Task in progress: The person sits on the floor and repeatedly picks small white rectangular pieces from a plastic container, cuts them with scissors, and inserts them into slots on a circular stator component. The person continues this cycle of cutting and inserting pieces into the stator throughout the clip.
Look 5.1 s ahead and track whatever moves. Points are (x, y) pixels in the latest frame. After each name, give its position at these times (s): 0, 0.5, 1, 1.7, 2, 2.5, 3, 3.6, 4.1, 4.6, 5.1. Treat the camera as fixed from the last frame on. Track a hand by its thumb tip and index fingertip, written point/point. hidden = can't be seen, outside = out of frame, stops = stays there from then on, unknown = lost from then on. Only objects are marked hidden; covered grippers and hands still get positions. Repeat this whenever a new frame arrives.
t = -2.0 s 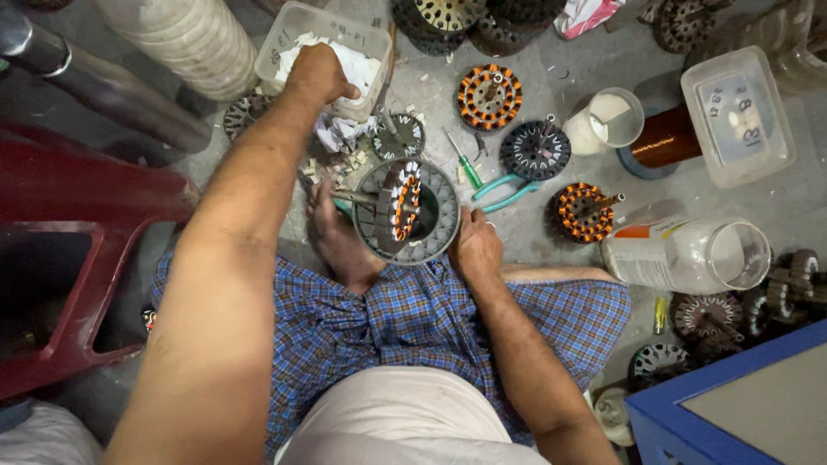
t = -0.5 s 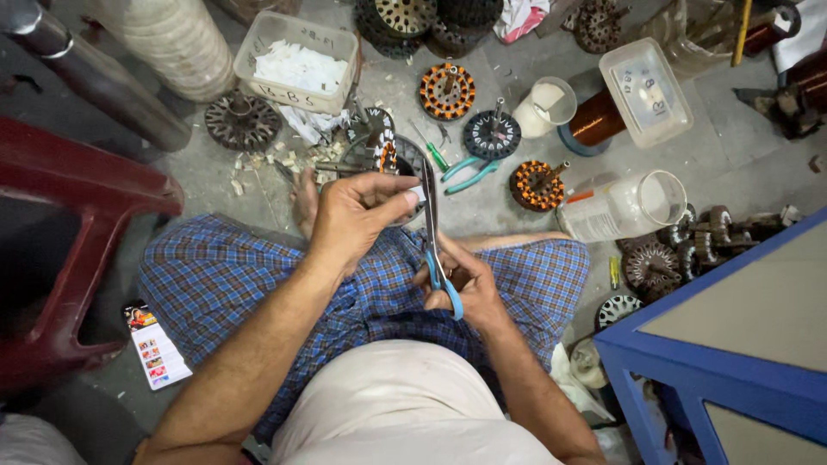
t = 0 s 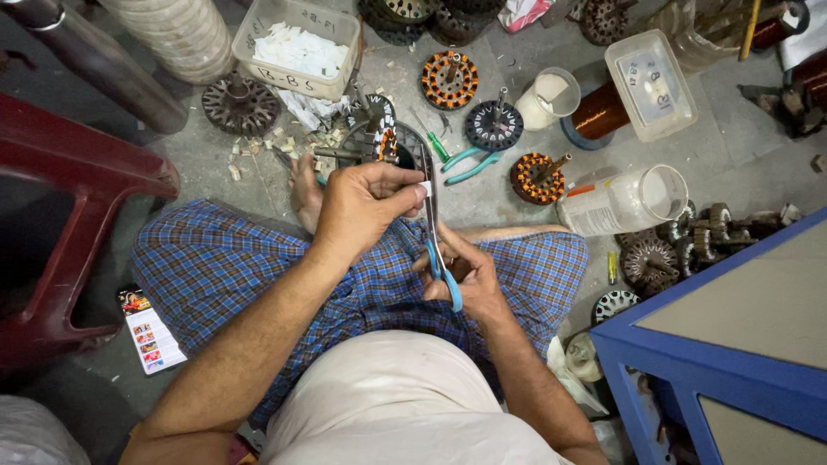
blue-handled scissors: (433, 238) (433, 238) (431, 235) (434, 197) (434, 201) hidden hidden (433, 210) stops
small white insulation piece: (424, 189) (425, 189) (421, 189) (393, 188) (385, 188) (400, 218) (395, 213) (392, 160) (388, 149) (391, 152) hidden
left hand: (418, 191)/(420, 177) (420, 191)/(420, 179) (417, 191)/(418, 181) (385, 190)/(385, 183) (375, 194)/(374, 188) (396, 216)/(394, 212) (385, 209)/(384, 205) (388, 181)/(372, 161) (388, 178)/(371, 156) (382, 170)/(375, 145) (385, 171)/(377, 154)
right hand: (429, 296)/(437, 221) (426, 295)/(433, 220) (421, 293)/(432, 221) (430, 200)/(439, 181) (423, 203)/(426, 188) (414, 220)/(410, 208) (398, 223)/(397, 205) (397, 162)/(398, 150) stops

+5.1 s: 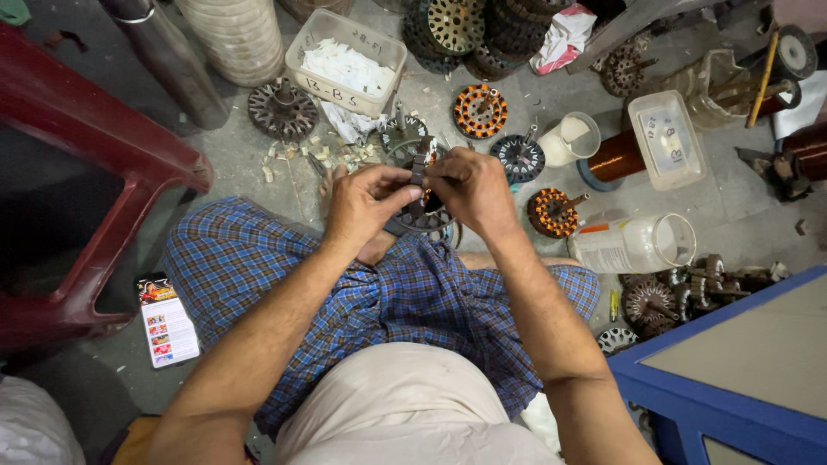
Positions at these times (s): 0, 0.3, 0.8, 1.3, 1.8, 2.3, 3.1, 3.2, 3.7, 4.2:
blue-handled scissors: (451, 234) (451, 234) (451, 234) (451, 234) (454, 219) (456, 208) (450, 181) (451, 183) (450, 204) (487, 240)
left hand: (415, 193)/(409, 177) (418, 198)/(405, 178) (413, 205)/(401, 183) (413, 236)/(404, 146) (415, 227)/(429, 128) (365, 80)/(360, 61) (333, 89)/(332, 80) (337, 81)/(332, 74) (364, 62)/(363, 46) (451, 202)/(452, 186)
right hand: (428, 182)/(428, 171) (428, 181)/(427, 171) (423, 195)/(425, 179) (488, 202)/(488, 196) (438, 240)/(451, 222) (437, 239)/(455, 209) (439, 218)/(453, 196) (438, 218)/(452, 196) (451, 218)/(456, 196) (472, 293)/(482, 233)

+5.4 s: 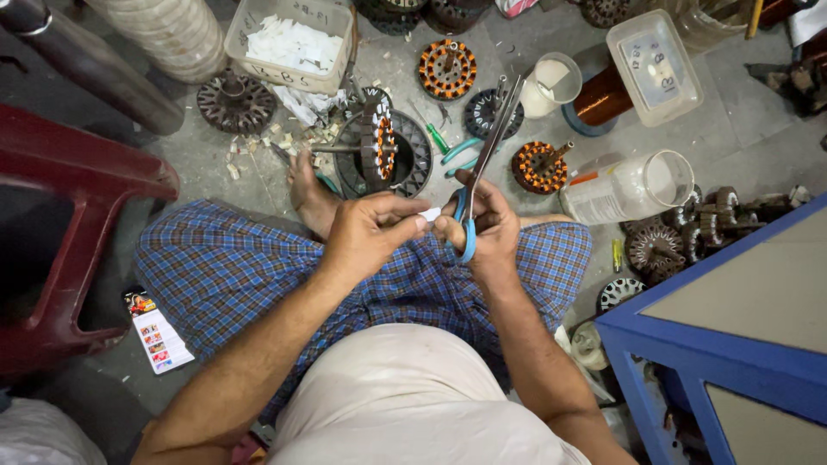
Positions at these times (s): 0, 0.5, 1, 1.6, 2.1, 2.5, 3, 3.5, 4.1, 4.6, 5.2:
blue-handled scissors: (478, 174) (478, 172) (440, 211) (430, 222) (430, 220) (431, 218) (446, 196) (441, 192) (435, 196) (427, 201) (427, 201)
small white insulation piece: (430, 214) (424, 214) (409, 195) (419, 179) (419, 176) (419, 175) (403, 178) (389, 174) (400, 212) (390, 163) (387, 149)
left hand: (424, 220)/(426, 206) (413, 218)/(413, 206) (404, 195)/(407, 179) (415, 184)/(415, 170) (417, 180)/(416, 168) (416, 179)/(416, 167) (393, 181)/(395, 171) (379, 177)/(380, 171) (397, 211)/(396, 205) (379, 175)/(366, 160) (381, 163)/(367, 143)
right hand: (437, 221)/(458, 172) (435, 218)/(460, 173) (427, 271)/(431, 208) (424, 284)/(427, 216) (421, 280)/(427, 210) (419, 276)/(429, 211) (427, 221)/(447, 172) (428, 188)/(427, 173) (409, 210)/(410, 207) (400, 169)/(400, 151) (392, 144)/(386, 133)

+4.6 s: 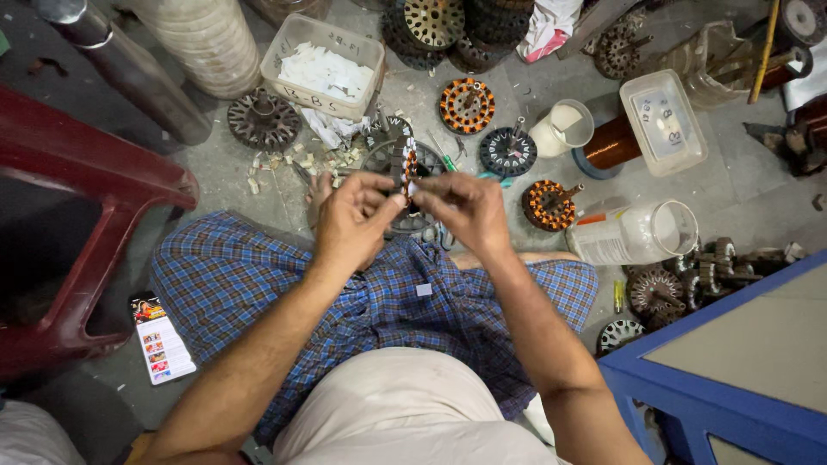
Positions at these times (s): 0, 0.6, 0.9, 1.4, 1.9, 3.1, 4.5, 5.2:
blue-handled scissors: (443, 235) (443, 235) (443, 235) (443, 235) (443, 235) (443, 235) (443, 235) (465, 186)
small white insulation piece: (411, 191) (409, 178) (407, 171) (406, 161) hidden hidden hidden hidden
small white insulation piece: (424, 289) (424, 289) (424, 289) (424, 289) (424, 289) (424, 289) (424, 244) (431, 198)
left hand: (399, 201)/(388, 187) (402, 190)/(390, 171) (401, 189)/(390, 170) (400, 185)/(392, 154) (401, 188)/(392, 158) (406, 200)/(388, 158) (417, 245)/(423, 221) (432, 205)/(434, 187)
right hand: (420, 197)/(422, 181) (415, 173)/(409, 163) (408, 169)/(410, 165) (414, 167)/(415, 160) (409, 169)/(411, 161) (428, 204)/(427, 184) (454, 227)/(454, 214) (462, 216)/(472, 190)

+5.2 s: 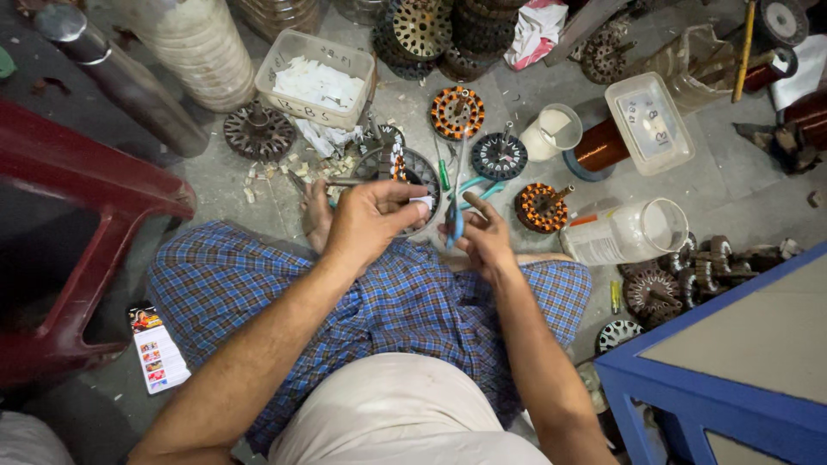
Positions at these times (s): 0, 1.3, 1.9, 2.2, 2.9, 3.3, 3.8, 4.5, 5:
blue-handled scissors: (457, 191) (439, 239) (439, 238) (451, 222) (441, 209) (431, 236) stops
copper-wound stator with shaft and white inserts: (393, 164) (393, 164) (393, 164) (393, 164) (393, 164) (393, 164) (393, 164) (386, 182) (388, 181)
small white insulation piece: (423, 203) (432, 199) (429, 198) (427, 199) (408, 202) (418, 226) (407, 223) (402, 195) (399, 175)
left hand: (423, 209)/(425, 191) (430, 201)/(432, 190) (427, 202)/(428, 191) (420, 201)/(423, 189) (398, 205)/(402, 196) (412, 228)/(412, 219) (401, 220)/(397, 216) (391, 200)/(380, 178) (393, 200)/(382, 169)
right hand: (455, 221)/(465, 195) (426, 298)/(437, 231) (423, 298)/(438, 232) (430, 266)/(456, 209) (439, 212)/(440, 200) (432, 226)/(430, 215) (411, 236)/(411, 218) (403, 184)/(401, 173) (409, 182)/(409, 167)

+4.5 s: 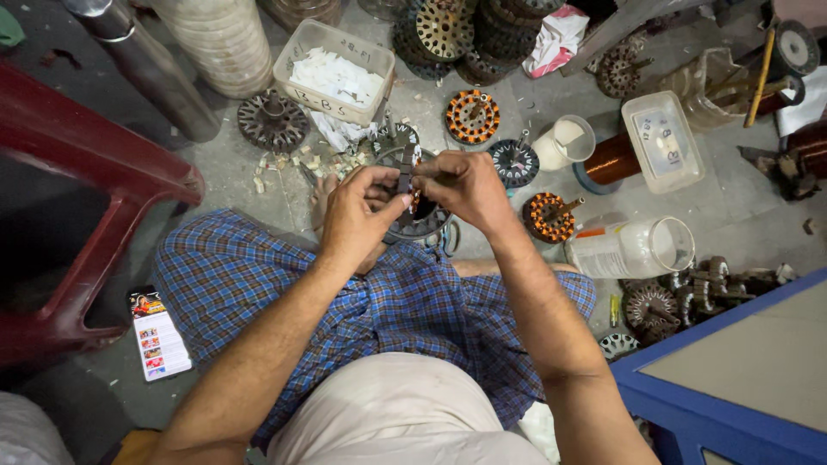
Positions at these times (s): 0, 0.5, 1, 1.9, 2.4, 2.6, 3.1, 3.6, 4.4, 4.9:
blue-handled scissors: (450, 235) (450, 235) (450, 235) (450, 235) (450, 235) (466, 184) (469, 172) (473, 174) (479, 209) (509, 241)
small white insulation piece: (419, 194) (416, 174) hidden hidden hidden hidden hidden hidden hidden hidden
small white insulation piece: hidden hidden hidden hidden hidden hidden hidden hidden (371, 80) (408, 164)
left hand: (408, 199)/(398, 176) (410, 199)/(401, 167) (408, 201)/(400, 167) (410, 209)/(398, 180) (349, 90)/(351, 82) (344, 89)/(353, 77) (345, 105)/(339, 98) (326, 113)/(321, 97) (368, 87)/(367, 76) (405, 171)/(404, 144)
right hand: (421, 184)/(419, 172) (426, 182)/(427, 166) (418, 186)/(418, 174) (422, 193)/(421, 178) (457, 225)/(462, 219) (447, 236)/(456, 225) (447, 232)/(459, 215) (443, 234)/(457, 218) (453, 239)/(460, 216) (461, 273)/(471, 229)

